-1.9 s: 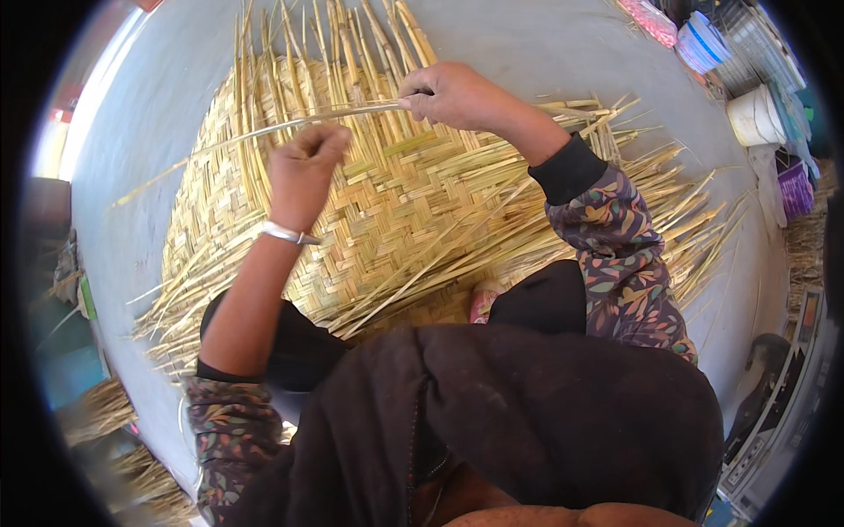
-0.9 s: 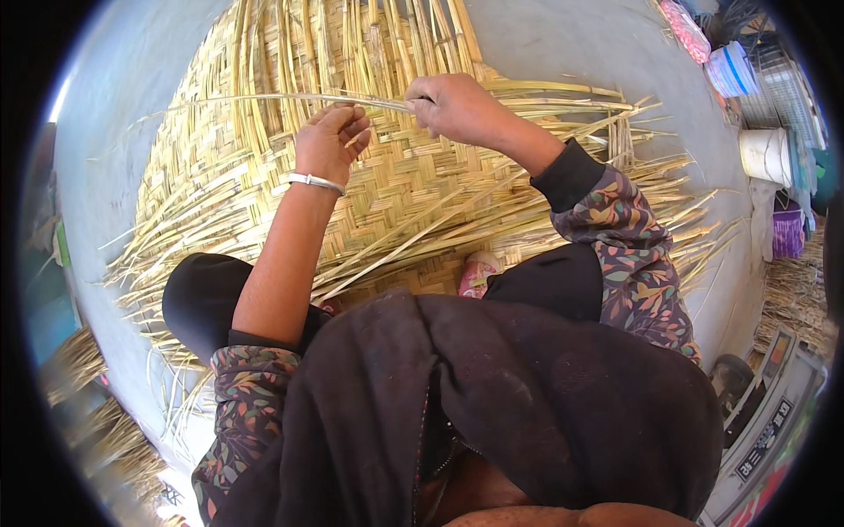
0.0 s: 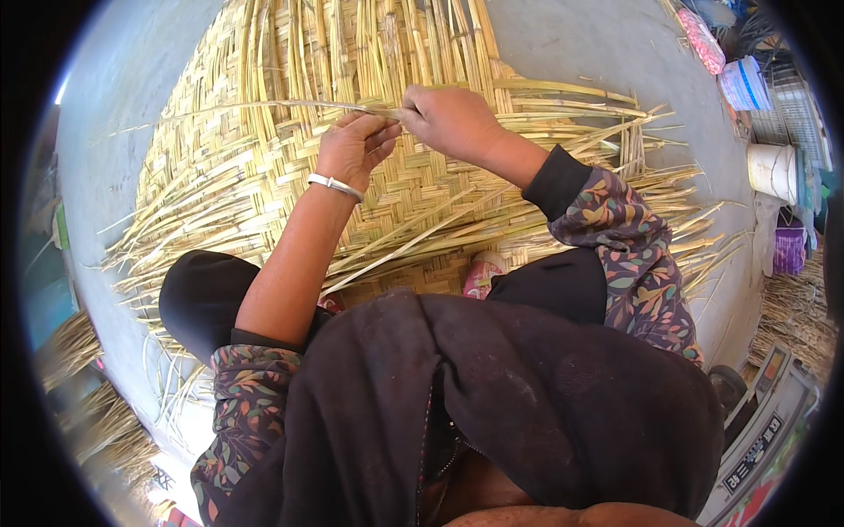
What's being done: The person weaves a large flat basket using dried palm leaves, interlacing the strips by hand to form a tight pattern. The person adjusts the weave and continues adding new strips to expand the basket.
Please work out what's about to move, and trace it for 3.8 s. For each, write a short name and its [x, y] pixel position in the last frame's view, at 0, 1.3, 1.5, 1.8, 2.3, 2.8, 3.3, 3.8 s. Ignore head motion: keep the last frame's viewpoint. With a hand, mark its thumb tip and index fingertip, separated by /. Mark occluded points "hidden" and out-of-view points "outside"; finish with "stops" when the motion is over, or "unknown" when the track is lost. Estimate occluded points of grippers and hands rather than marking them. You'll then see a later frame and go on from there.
long dried palm leaf strip: [340, 105] [346, 101] [344, 100] [343, 101] [352, 100] [353, 104] [353, 98] [357, 96]
left hand: [378, 116]/[382, 113] [330, 97]/[339, 96] [315, 91]/[323, 90] [305, 91]/[315, 91] [296, 82]/[308, 79] [296, 80]/[307, 74] [331, 88]/[341, 85] [333, 88]/[363, 88]
right hand: [404, 116]/[420, 115] [413, 130]/[418, 131] [423, 134]/[427, 140] [433, 144]/[432, 141] [442, 135]/[434, 147] [431, 138]/[428, 153] [420, 131]/[418, 147] [411, 122]/[415, 139]

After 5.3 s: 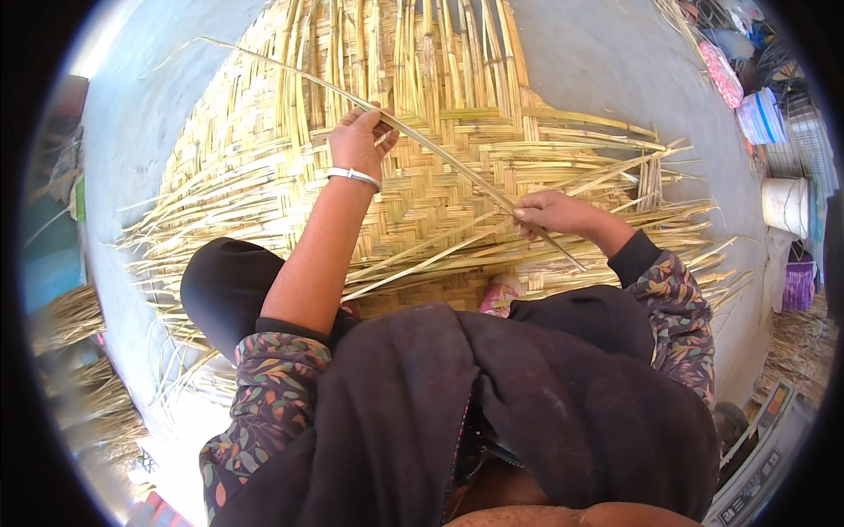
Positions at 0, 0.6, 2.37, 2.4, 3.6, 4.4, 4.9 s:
long dried palm leaf strip: [402, 128] [418, 140] [424, 145] [424, 145] [408, 157] [406, 143] [412, 140]
left hand: [373, 111]/[378, 107] [427, 148]/[433, 148] [436, 154]/[437, 156] [439, 157]/[440, 158] [387, 143]/[392, 144] [427, 154]/[422, 152] [414, 143]/[411, 138]
right hand: [512, 208]/[513, 221] [446, 160]/[455, 177] [473, 195]/[479, 200] [467, 192]/[475, 197] [508, 222]/[519, 236] [446, 168]/[452, 163] [444, 164]/[448, 171]

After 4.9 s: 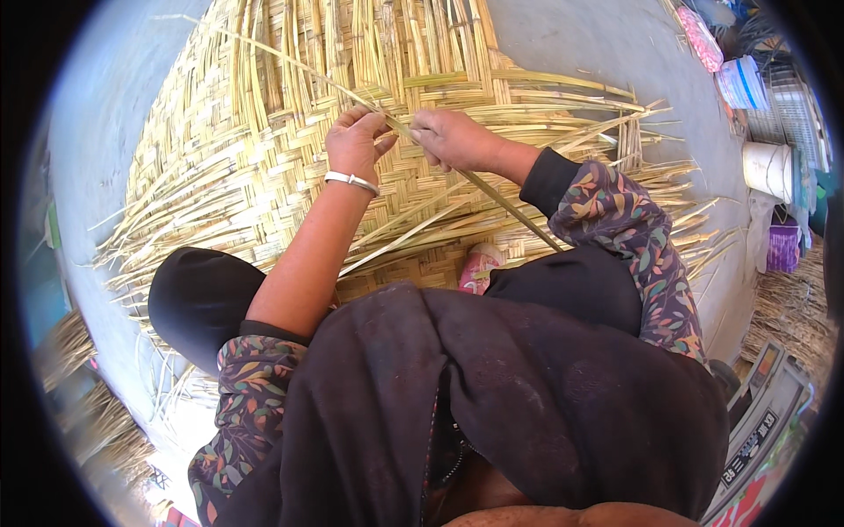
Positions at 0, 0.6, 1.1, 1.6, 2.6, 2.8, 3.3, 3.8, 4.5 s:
long dried palm leaf strip: [377, 111] [380, 106] [379, 107] [383, 103] [340, 111] [344, 102] [291, 30] [235, 5] [220, 16]
left hand: [379, 113]/[376, 109] [389, 116]/[388, 117] [397, 116]/[397, 118] [400, 112]/[402, 118] [305, 90]/[314, 87] [284, 73]/[293, 68] [172, 43]/[176, 37] [121, 78]/[131, 64] [215, 20]/[216, 25]
right hand: [412, 133]/[418, 141] [401, 127]/[410, 121] [407, 120]/[409, 134] [411, 119]/[411, 135] [426, 162]/[433, 176] [439, 160]/[445, 173] [467, 62]/[479, 80] outside [235, 26]/[244, 10]

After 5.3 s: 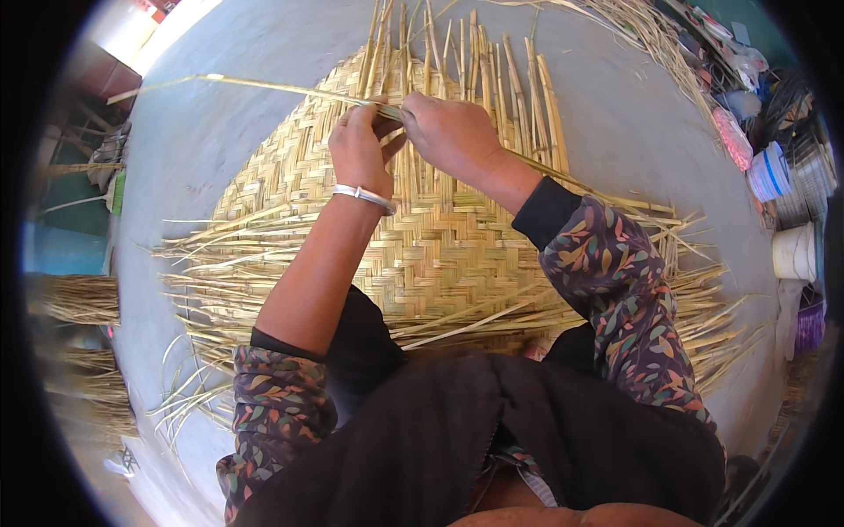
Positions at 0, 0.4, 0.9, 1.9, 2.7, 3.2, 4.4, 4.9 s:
long dried palm leaf strip: [389, 112] [385, 123] [386, 138] [399, 125] [404, 135] [411, 124] [398, 131] [395, 140]
left hand: [369, 108]/[382, 100] [320, 105]/[334, 98] [290, 111]/[299, 106] [360, 104]/[372, 97] [323, 95]/[334, 93] [376, 105]/[381, 100] [304, 100]/[321, 91] [269, 108]/[283, 99]
right hand: [410, 122]/[420, 119] [428, 137]/[438, 137] [458, 164]/[465, 163] [417, 131]/[425, 136] [437, 153]/[446, 161] [431, 136]/[437, 134] [443, 151]/[456, 154] [459, 165]/[475, 170]

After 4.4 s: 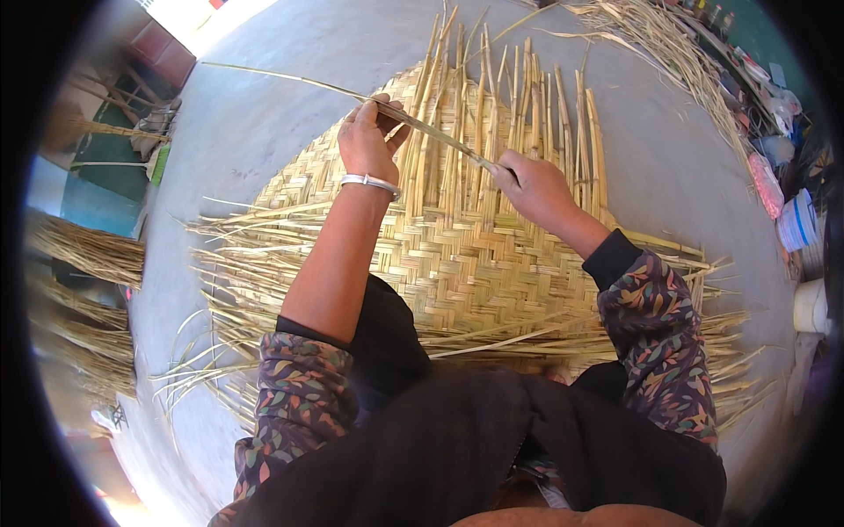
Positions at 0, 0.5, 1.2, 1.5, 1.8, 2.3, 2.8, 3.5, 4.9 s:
long dried palm leaf strip: [455, 145] [451, 154] [456, 153] [455, 156] [455, 156] [440, 154] [475, 151] [488, 149] [591, 201]
left hand: [370, 102]/[387, 97] [334, 105]/[348, 98] [331, 103]/[336, 101] [320, 103]/[328, 101] [345, 112]/[344, 101] [316, 107]/[325, 109] [274, 123]/[280, 125] [504, 138]/[504, 166] [551, 205]/[542, 198]
right hand: [495, 170]/[506, 175] [507, 186]/[521, 192] [514, 184]/[526, 188] [518, 187]/[531, 191] [538, 200]/[550, 208] [541, 196]/[553, 206] [570, 177]/[579, 179] [524, 177]/[526, 172] [580, 199]/[571, 197]

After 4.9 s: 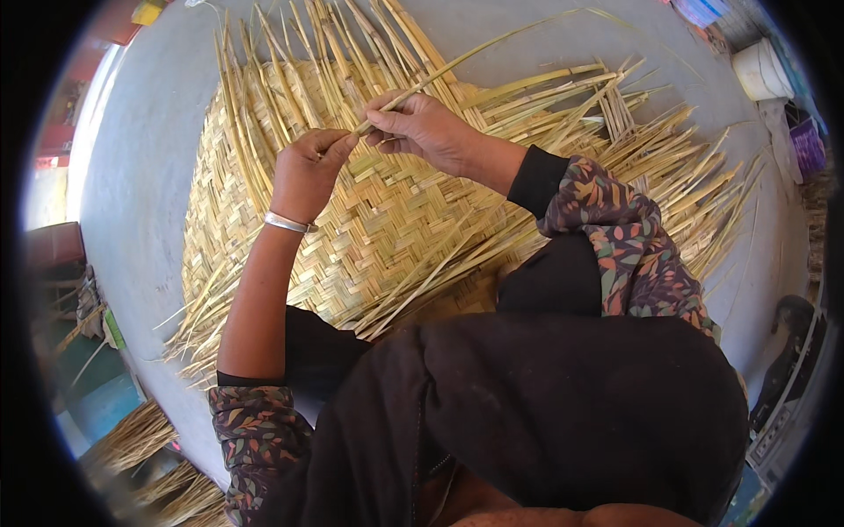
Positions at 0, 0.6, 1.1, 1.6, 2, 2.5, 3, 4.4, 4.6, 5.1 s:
long dried palm leaf strip: [393, 103] [400, 129] [405, 129] [413, 149] [417, 157] [432, 155] [430, 157] [458, 158] [450, 159] [417, 174]
left hand: [351, 143]/[344, 139] [369, 158]/[361, 167] [369, 151]/[369, 163] [379, 168]/[371, 169] [373, 181]/[363, 183] [401, 175]/[399, 181] [404, 178]/[401, 183] [336, 200]/[321, 203] [296, 207]/[283, 212] [374, 178]/[364, 169]
right hand: [373, 114]/[367, 118] [381, 140]/[384, 148] [384, 143]/[382, 142] [397, 149]/[396, 168] [436, 142]/[430, 151] [426, 156]/[421, 157] [422, 159]/[421, 163] [468, 151]/[470, 155] [466, 148]/[466, 153] [404, 176]/[401, 182]

